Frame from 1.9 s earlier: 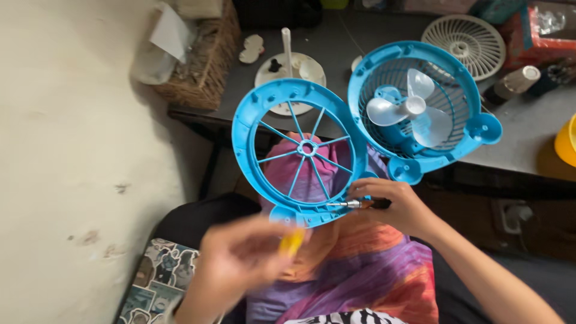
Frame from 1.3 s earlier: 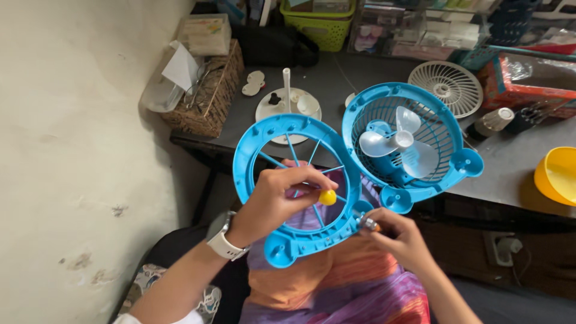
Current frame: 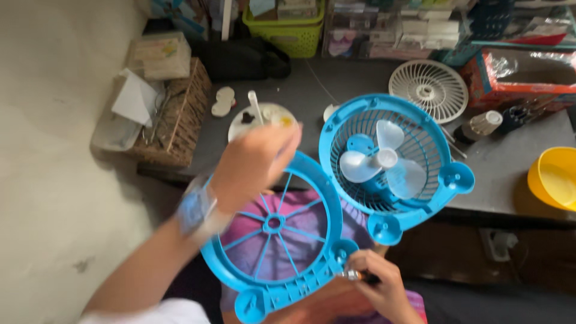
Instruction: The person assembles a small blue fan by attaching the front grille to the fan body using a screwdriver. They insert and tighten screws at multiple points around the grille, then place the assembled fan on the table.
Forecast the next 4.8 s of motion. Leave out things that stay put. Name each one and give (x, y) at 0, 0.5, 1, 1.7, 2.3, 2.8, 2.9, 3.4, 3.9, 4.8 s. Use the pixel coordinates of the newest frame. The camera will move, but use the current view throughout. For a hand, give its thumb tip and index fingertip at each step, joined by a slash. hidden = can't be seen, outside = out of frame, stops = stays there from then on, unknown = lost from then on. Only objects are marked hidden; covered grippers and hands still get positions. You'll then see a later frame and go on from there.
blue spoked front grille: (274, 223) (267, 217) (260, 220) (329, 168) (352, 142) (323, 164) (306, 171) (376, 133) (376, 147) (370, 144)
screwdriver with dark handle: (358, 275) (350, 276) (358, 270) (396, 257) (386, 268) (381, 247) (394, 244) (445, 219) (474, 241) (435, 208)
left hand: (288, 152)/(289, 145) (272, 308)/(281, 304) (309, 313)/(304, 293) (417, 221)/(414, 188) (426, 206)/(434, 173) (386, 235)/(396, 195) (373, 242)/(382, 202) (385, 283)/(378, 275) (387, 235)/(391, 226) (376, 221)/(382, 214)
right hand: (354, 279)/(355, 269) (341, 281)/(350, 280) (341, 270)/(338, 258) (391, 252)/(381, 244) (389, 237)/(377, 228) (376, 243)/(365, 238) (389, 235)/(375, 230) (427, 205)/(419, 211) (479, 231)/(453, 229) (417, 193)/(409, 198)

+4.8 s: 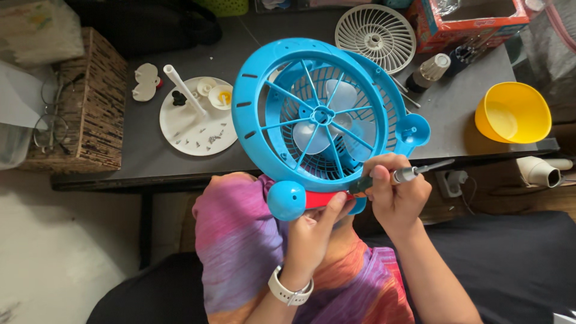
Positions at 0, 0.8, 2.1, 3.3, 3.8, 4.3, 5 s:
blue spoked front grille: (321, 115) (312, 115) (383, 254) (358, 233) (360, 238) (366, 239) (373, 240)
screwdriver with dark handle: (396, 176) (391, 177) (391, 124) (382, 211) (385, 208) (392, 210) (383, 208)
left hand: (340, 198)/(345, 189) (335, 193)/(338, 183) (301, 227)/(297, 195) (322, 210)/(335, 191) (328, 210)/(339, 192) (334, 207)/(344, 191) (336, 206)/(343, 190)
right hand: (377, 164)/(370, 169) (386, 161)/(376, 166) (379, 131)/(393, 134) (384, 225)/(381, 209) (385, 224)/(385, 207) (393, 227)/(392, 208) (391, 232)/(393, 210)

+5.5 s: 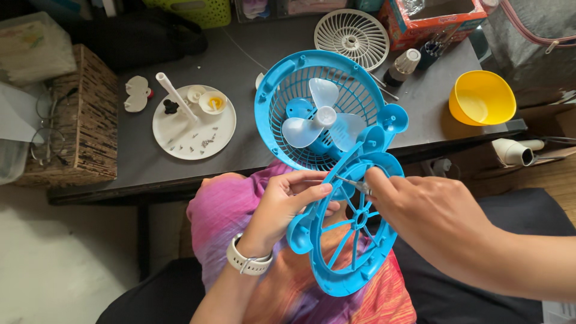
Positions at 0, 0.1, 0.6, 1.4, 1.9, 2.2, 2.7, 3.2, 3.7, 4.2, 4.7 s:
screwdriver with dark handle: (365, 187) (367, 187) (371, 185) (372, 191) (372, 186) stops
right hand: (380, 205)/(385, 192) (374, 202)/(387, 194) (389, 203)/(368, 186) (378, 212)/(385, 195) (379, 205)/(383, 186) (385, 208)/(395, 192) (396, 211)/(392, 192) (396, 211)/(399, 194) (389, 205)/(400, 191) (393, 206)/(401, 195) (387, 202)/(395, 189)

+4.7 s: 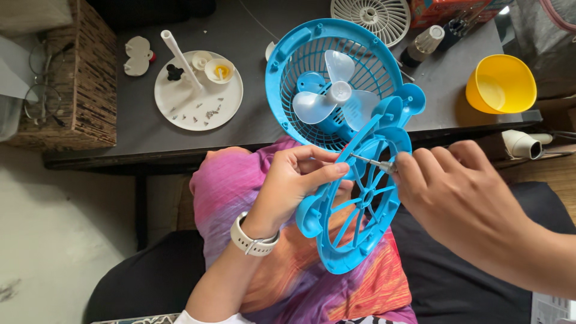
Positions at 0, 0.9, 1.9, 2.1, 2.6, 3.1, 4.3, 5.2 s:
blue spoked front grille: (364, 199) (364, 200) (363, 200) (363, 201) (359, 202) (360, 204) (361, 211) (353, 247)
screwdriver with dark handle: (390, 167) (391, 168) (389, 166) (415, 167) (372, 171) (370, 171) (367, 178) (217, 87)
left hand: (340, 169)/(341, 160) (339, 170)/(341, 161) (338, 168)/(338, 158) (336, 168)/(336, 159) (339, 170)/(339, 158) (339, 167)/(338, 157) (337, 172)/(343, 158) (279, 219)/(292, 203)
right hand: (403, 184)/(412, 171) (403, 189)/(410, 164) (416, 176)/(409, 156) (388, 167)/(396, 152) (356, 163)/(361, 151) (353, 162)/(359, 150) (355, 168)/(358, 158) (230, 95)/(220, 89)

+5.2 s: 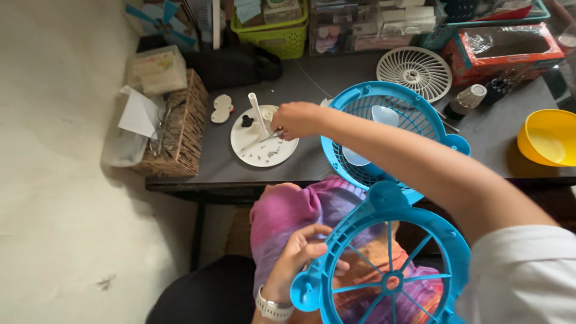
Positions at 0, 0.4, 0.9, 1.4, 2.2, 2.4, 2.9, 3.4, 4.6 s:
blue spoked front grille: (391, 282) (377, 272) (357, 186) (416, 171) outside (337, 8) (326, 39) (331, 39) (345, 18)
screwdriver with dark handle: (277, 133) (276, 126) (516, 138) (519, 202) (476, 14) (436, 56) (392, 77) outside (458, 35)
white round fan grille: (413, 75) (413, 75) (413, 75) (413, 75) (413, 75) (413, 75) (410, 49) (430, 18) (357, 43)
left hand: (324, 245)/(335, 235) (305, 243)/(317, 230) (302, 271)/(295, 212) (406, 254)/(416, 227) (307, 9)/outside (301, 17)/outside (295, 46)/(279, 41) (295, 40)/(280, 42) (335, 98)/(345, 78)
right hand: (287, 140)/(279, 135) (281, 138)/(279, 129) (487, 114)/(467, 130) (493, 203)/(477, 175) (442, 20)/(453, 27) (411, 69)/(418, 65) (399, 87)/(396, 74) outside (437, 43)/(446, 44)

